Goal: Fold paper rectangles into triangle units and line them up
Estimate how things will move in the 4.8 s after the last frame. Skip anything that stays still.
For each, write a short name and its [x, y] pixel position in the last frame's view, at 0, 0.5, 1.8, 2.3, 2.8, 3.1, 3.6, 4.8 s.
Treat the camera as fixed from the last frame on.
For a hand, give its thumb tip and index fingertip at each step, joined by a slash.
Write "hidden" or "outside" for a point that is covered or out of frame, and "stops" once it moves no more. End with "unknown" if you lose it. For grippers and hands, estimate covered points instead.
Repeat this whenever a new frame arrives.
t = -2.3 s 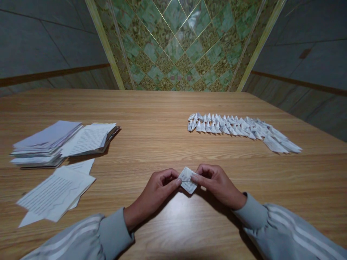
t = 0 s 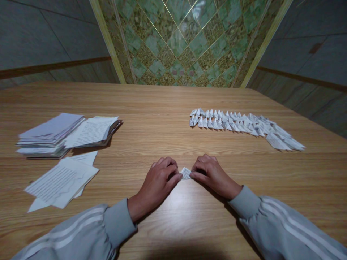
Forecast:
left hand: [180, 175]/[178, 179] [179, 176]/[177, 176] [186, 180]/[187, 177] [185, 177]/[185, 180] [181, 173]/[181, 179] [185, 177]/[185, 179] [185, 179]/[186, 177] [185, 176]/[183, 172]
right hand: [189, 175]/[193, 176] [190, 175]/[195, 174] [187, 175]/[190, 176] [187, 178]/[189, 180] [192, 175]/[194, 178] [190, 179]/[191, 182] [192, 172]/[193, 176] [186, 180]/[184, 172]

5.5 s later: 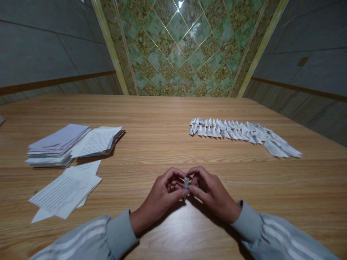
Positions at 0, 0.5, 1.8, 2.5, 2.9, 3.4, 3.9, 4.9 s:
left hand: [189, 192]/[186, 182] [192, 198]/[187, 184] [187, 188]/[190, 178] [185, 186]/[188, 176] [182, 183]/[187, 179] [182, 183]/[185, 178] [184, 186]/[184, 176] [180, 182]/[183, 184]
right hand: [188, 187]/[187, 179] [188, 189]/[190, 176] [192, 186]/[187, 176] [190, 183]/[185, 179] [190, 185]/[185, 177] [191, 176]/[188, 176] [189, 184]/[187, 178] [188, 186]/[181, 181]

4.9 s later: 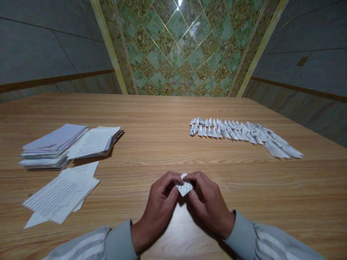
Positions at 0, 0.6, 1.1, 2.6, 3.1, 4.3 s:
left hand: [180, 185]/[184, 186] [186, 186]/[181, 181] [187, 185]/[186, 189] [193, 189]/[190, 194] [195, 196]/[193, 207] [188, 188]/[187, 184]
right hand: [189, 189]/[182, 183] [186, 185]/[186, 181] [188, 182]/[190, 188] [192, 179]/[195, 187] [191, 180]/[193, 191] [188, 185]/[194, 193]

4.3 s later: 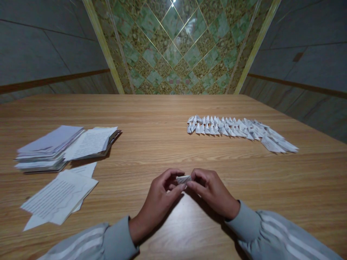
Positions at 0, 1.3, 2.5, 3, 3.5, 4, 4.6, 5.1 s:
small folded paper boat: [183, 180] [185, 188] [189, 183] [184, 179] [186, 182] [187, 181] [187, 180] [187, 183]
left hand: [186, 185]/[185, 181] [186, 183]/[187, 187] [176, 176]/[173, 178] [177, 176]/[171, 174] [186, 184]/[178, 181] [184, 183]/[177, 177] [185, 181]/[179, 173] [185, 180]/[183, 184]
right hand: [186, 182]/[192, 190] [185, 183]/[187, 190] [181, 199]/[182, 172] [190, 178]/[188, 179] [187, 183]/[190, 188] [189, 185]/[190, 185] [192, 183]/[197, 187] [187, 182]/[192, 192]

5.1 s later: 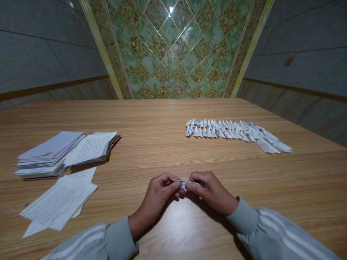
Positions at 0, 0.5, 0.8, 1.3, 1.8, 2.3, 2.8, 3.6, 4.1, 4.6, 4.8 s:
small folded paper boat: [185, 185] [185, 180] [183, 178] [255, 147] [262, 148] stops
printed paper rectangle: [88, 148] [88, 148] [88, 148] [88, 148] [88, 148] [88, 148] [88, 148] [88, 146] [88, 147] [81, 149] [87, 147]
left hand: [183, 182]/[182, 187] [181, 180]/[177, 182] [179, 177]/[173, 179] [179, 178]/[180, 175] [177, 179]/[179, 177] [177, 179]/[179, 178] [180, 179]/[183, 179] [96, 156]/[92, 147] [90, 159]/[88, 154] [81, 140]/[75, 145] [91, 141]/[94, 138]
right hand: [185, 184]/[190, 194] [183, 182]/[189, 188] [191, 176]/[193, 184] [261, 150]/[261, 157] [268, 152]/[269, 157] [267, 148]/[271, 153] [270, 144]/[270, 150] [194, 176]/[202, 186] [194, 177]/[203, 187] [194, 178]/[202, 188] [194, 176]/[200, 185]

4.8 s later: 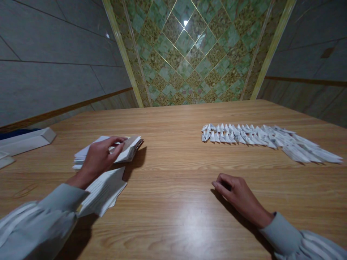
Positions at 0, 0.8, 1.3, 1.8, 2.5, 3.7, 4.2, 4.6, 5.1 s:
printed paper rectangle: [123, 149] [204, 193] [208, 190] stops
left hand: [124, 144]/[126, 142] [200, 214]/[204, 213] [194, 204]/[201, 187] [195, 204]/[203, 199] [201, 238]/[212, 201] [201, 240]/[213, 202] [202, 245]/[215, 206] [206, 245]/[216, 205] [195, 246]/[204, 208]
right hand: [213, 182]/[220, 192] [219, 208]/[219, 210] [219, 198]/[228, 210] [216, 192]/[225, 200] [219, 192]/[222, 198] [221, 190]/[221, 196] [223, 191]/[214, 180] [216, 197]/[207, 180] [219, 198]/[209, 183]

